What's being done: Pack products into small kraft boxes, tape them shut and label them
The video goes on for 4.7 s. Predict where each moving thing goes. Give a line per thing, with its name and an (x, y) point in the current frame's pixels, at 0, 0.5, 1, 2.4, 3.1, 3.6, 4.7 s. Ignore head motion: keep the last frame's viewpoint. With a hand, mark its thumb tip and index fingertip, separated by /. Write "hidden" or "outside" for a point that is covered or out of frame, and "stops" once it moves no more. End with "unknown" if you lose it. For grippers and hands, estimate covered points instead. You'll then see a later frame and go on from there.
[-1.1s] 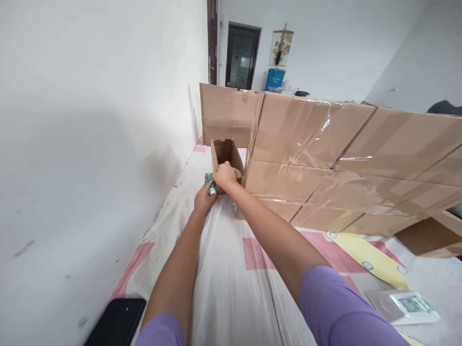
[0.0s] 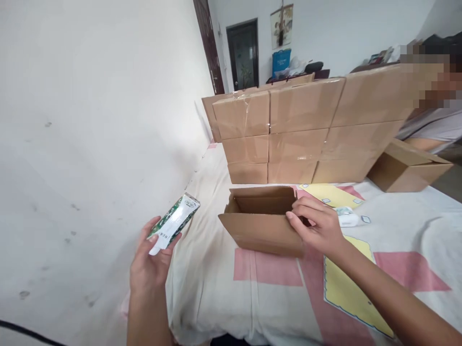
small kraft cardboard box: (263, 221) (267, 233) (269, 243) (267, 227) (262, 232) (262, 230) (260, 229)
green and white tube with white cap: (174, 222) (235, 217) (280, 220) (265, 237) (264, 238) hidden hidden
left hand: (158, 231)/(159, 220) (235, 204)/(222, 185) (286, 204)/(279, 193) (262, 249)/(261, 228) (254, 241)/(258, 231) unknown
right hand: (290, 212)/(296, 224) (304, 233)/(304, 244) (300, 243)/(299, 251) (303, 250)/(299, 253) (301, 255)/(296, 257) (300, 251)/(296, 254) (286, 225)/(296, 198)

